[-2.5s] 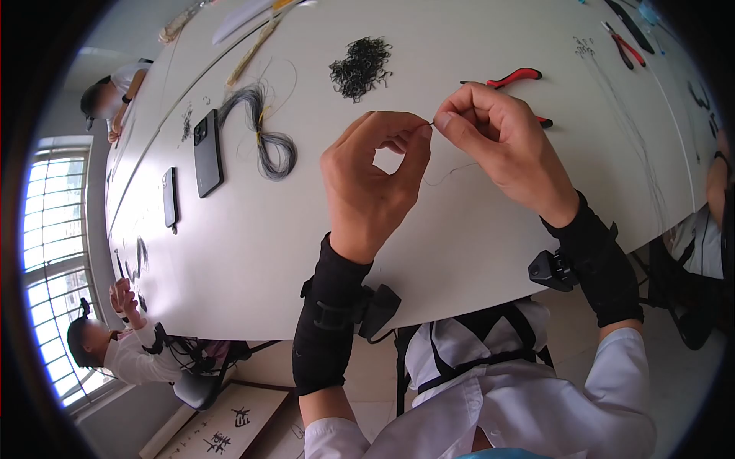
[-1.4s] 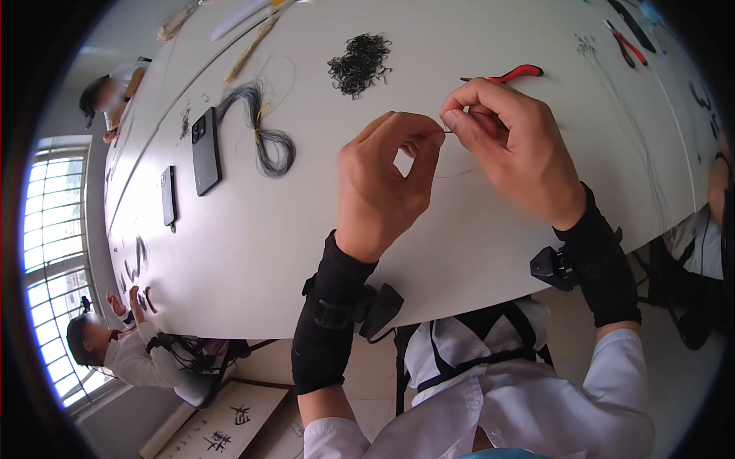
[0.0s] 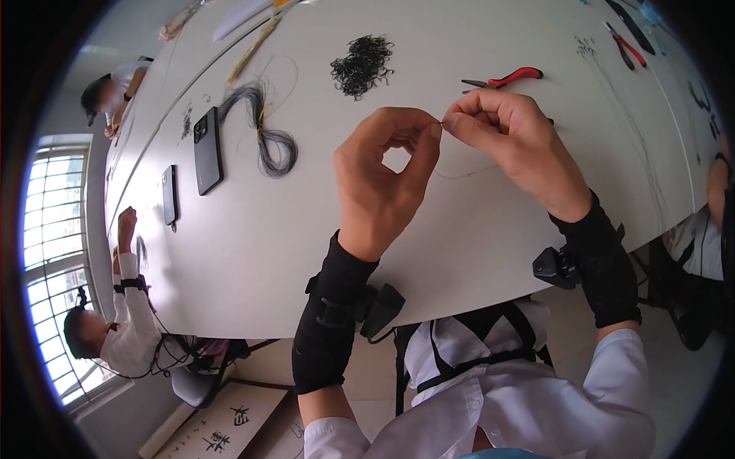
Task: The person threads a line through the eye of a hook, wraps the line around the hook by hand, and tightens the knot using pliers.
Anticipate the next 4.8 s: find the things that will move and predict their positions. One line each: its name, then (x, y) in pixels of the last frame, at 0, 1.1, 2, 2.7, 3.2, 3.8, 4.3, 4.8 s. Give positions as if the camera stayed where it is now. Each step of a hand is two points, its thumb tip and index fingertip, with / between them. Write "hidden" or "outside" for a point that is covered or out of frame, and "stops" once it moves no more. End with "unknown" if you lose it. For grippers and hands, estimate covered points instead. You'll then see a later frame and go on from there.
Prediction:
red and black flat-nose pliers: (503, 84) (503, 84) (503, 84) (503, 84) (490, 83) (449, 124) (441, 130) (470, 97)
small black fishing hook: (441, 123) (431, 119) (412, 117) (403, 114) (410, 120) (406, 117) (404, 117) (407, 123)
thin strand of fishing line: (459, 176) (449, 179) (414, 148) (447, 150) (451, 154) (440, 146) (432, 145) (437, 138)
left hand: (432, 131)/(426, 126) (426, 130)/(419, 122) (398, 116)/(407, 112) (387, 111)/(403, 115) (393, 112)/(411, 121) (393, 111)/(407, 117) (388, 112)/(405, 118) (393, 117)/(407, 127)
right hand: (450, 119)/(450, 125) (442, 120)/(442, 127) (422, 150)/(401, 140) (481, 107)/(481, 79) (504, 92)/(506, 69) (458, 141)/(471, 135) (450, 144)/(466, 138) (476, 105)/(491, 115)

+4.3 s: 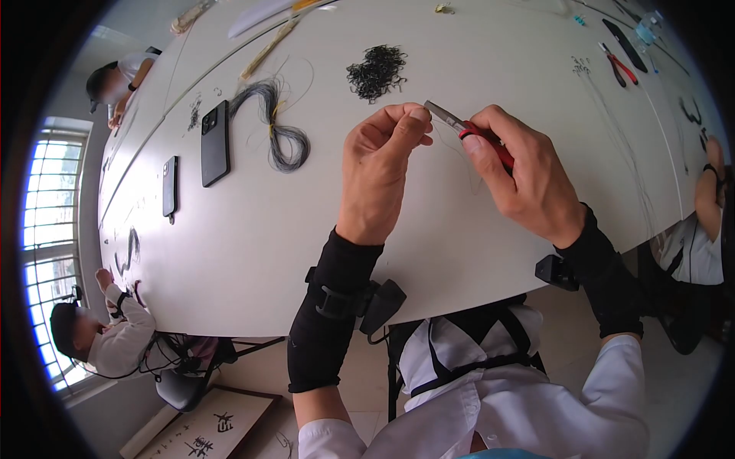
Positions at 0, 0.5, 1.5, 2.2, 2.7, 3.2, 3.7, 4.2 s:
red and black flat-nose pliers: (467, 130) (493, 103) (518, 133) (584, 71) (490, 138) (573, 106) (479, 134) (484, 120)
thin strand of fishing line: (452, 145) (458, 138) (457, 122) (440, 111) (450, 143) (469, 104) (493, 99) (495, 98)
left hand: (415, 112)/(429, 120) (420, 117)/(430, 127) (424, 118)/(431, 125) (411, 107)/(413, 115) (426, 115)/(421, 117) (418, 111)/(416, 112) (424, 113)/(425, 119) (419, 114)/(432, 122)
right hand: (471, 144)/(483, 141) (495, 111)/(504, 122) (527, 120)/(521, 158) (581, 79)/(584, 97) (497, 125)/(497, 164) (585, 97)/(572, 122) (482, 130)/(484, 168) (482, 125)/(491, 157)

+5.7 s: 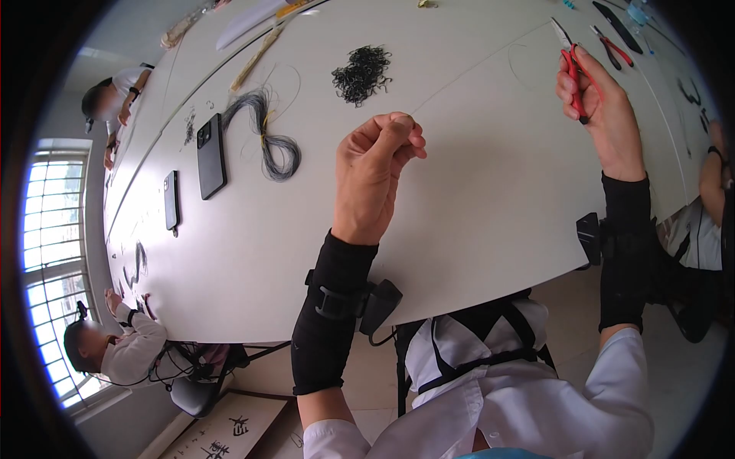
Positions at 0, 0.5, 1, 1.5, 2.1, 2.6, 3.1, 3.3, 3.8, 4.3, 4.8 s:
red and black flat-nose pliers: (570, 60) (535, 117) (588, 140) (570, 105) (438, 130) (444, 126) (437, 129) (435, 129) (447, 95) (457, 97) (463, 115)
small black fishing hook: (410, 117) (402, 110) (391, 111) (381, 108) (397, 110) (396, 110) (396, 110) (396, 111) (423, 117) (437, 128) (422, 123)
thin strand of fishing line: (480, 63) (437, 126) (480, 121) (453, 122) (512, 75) (511, 73) (510, 74) (511, 74) (514, 75) (513, 75) (434, 137)
left hand: (401, 118)/(414, 129) (388, 114)/(405, 116) (380, 111)/(398, 120) (374, 110)/(389, 118) (391, 113)/(398, 116) (389, 110)/(398, 115) (391, 114)/(398, 116) (388, 113)/(399, 117) (408, 121)/(424, 123) (423, 139)/(421, 116) (411, 135)/(404, 131)
right hand: (579, 50)/(561, 67) (541, 115)/(547, 137) (594, 142)/(585, 153) (583, 109)/(561, 118) (442, 127)/(442, 161) (446, 125)/(445, 159) (441, 130)/(441, 163) (440, 131)/(440, 163) (436, 117)/(424, 116) (459, 125)/(437, 120) (473, 110)/(452, 139)

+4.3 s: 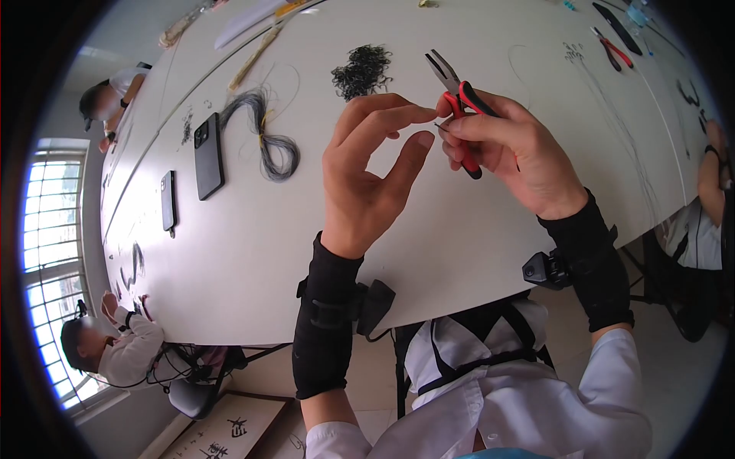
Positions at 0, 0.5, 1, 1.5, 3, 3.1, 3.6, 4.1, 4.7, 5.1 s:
red and black flat-nose pliers: (459, 96) (466, 115) (450, 147) (450, 149) (476, 95) stops
small black fishing hook: (440, 127) (424, 123) (412, 118) (411, 120) (445, 132) stops
thin strand of fishing line: (517, 75) (436, 136) (465, 108) (464, 108) (444, 117) (443, 116) stops
left hand: (425, 139)/(423, 115) (413, 135)/(406, 130) (403, 131)/(396, 125) (405, 131)/(397, 125) (430, 136)/(438, 130) (429, 137)/(437, 130) (424, 132)/(434, 128) (426, 130)/(437, 131) (422, 132)/(440, 128) (429, 128)/(440, 129)
right hand: (462, 125)/(440, 119) (476, 109)/(454, 138) (455, 155)/(457, 173) (453, 157)/(457, 172) (457, 125)/(452, 109) (456, 126)/(449, 109) (451, 126)/(447, 112) (454, 123)/(447, 111) (460, 120)/(449, 115) (456, 125)/(452, 112)

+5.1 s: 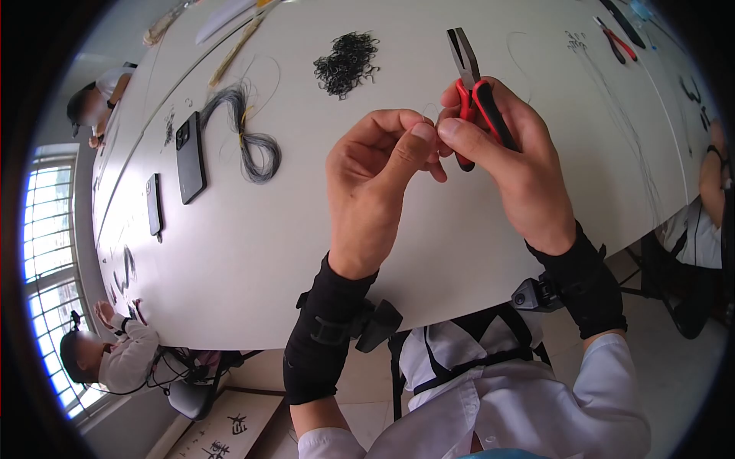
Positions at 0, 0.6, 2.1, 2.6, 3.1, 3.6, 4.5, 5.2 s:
red and black flat-nose pliers: (474, 91) (497, 94) (467, 102) (459, 106) (421, 137) (423, 137) (425, 137) (449, 104)
small black fishing hook: (435, 127) (439, 125) (439, 136) (434, 133) (378, 108) (379, 106) (384, 108) (410, 116)
thin strand of fishing line: (431, 108) (436, 106) (496, 81) (495, 83) (459, 96) (461, 96) (460, 97) (422, 132)
left hand: (418, 126)/(431, 127) (421, 128)/(435, 127) (414, 146)/(417, 116) (415, 147)/(417, 134) (374, 120)/(363, 114) (372, 124)/(369, 116) (377, 127)/(373, 119) (392, 130)/(394, 120)
right hand: (449, 123)/(445, 106) (452, 124)/(464, 97) (464, 123)/(449, 124) (458, 108)/(443, 129) (422, 152)/(429, 162) (425, 152)/(434, 163) (425, 153)/(440, 159) (443, 117)/(434, 133)

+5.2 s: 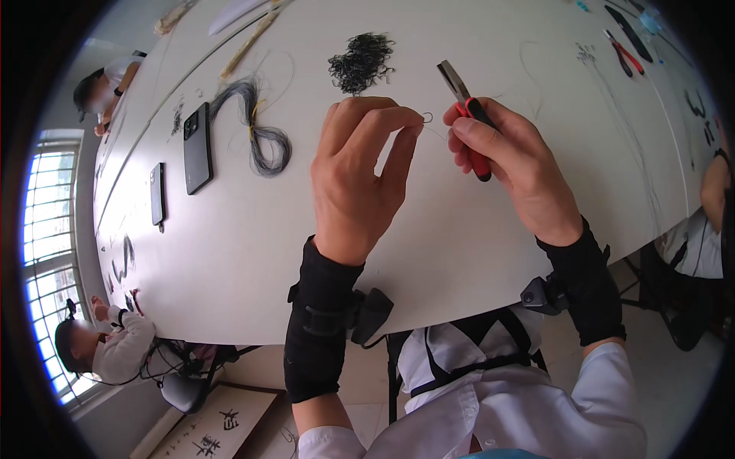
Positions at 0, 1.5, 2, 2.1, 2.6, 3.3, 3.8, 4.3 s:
red and black flat-nose pliers: (466, 108) (499, 113) (497, 119) (495, 121) (500, 112) (517, 102) (517, 106) (504, 101)
small black fishing hook: (427, 117) (457, 133) (456, 133) (454, 135) (455, 131) stops
thin strand of fishing line: (439, 134) (450, 110) (449, 109) (448, 109) (450, 110) (459, 112) stops
left hand: (408, 130)/(412, 121) (445, 130)/(451, 130) (443, 132)/(450, 131) (440, 131)/(449, 129) (440, 128)/(449, 127) (441, 132)/(456, 131) (438, 130)/(451, 132) (447, 132)/(463, 133)
right hand: (461, 121)/(449, 136) (467, 134)/(475, 103) (462, 139)/(474, 106) (460, 140)/(472, 107) (466, 137)/(473, 107) (473, 131)/(483, 107) (472, 132)/(485, 106) (479, 126)/(476, 116)

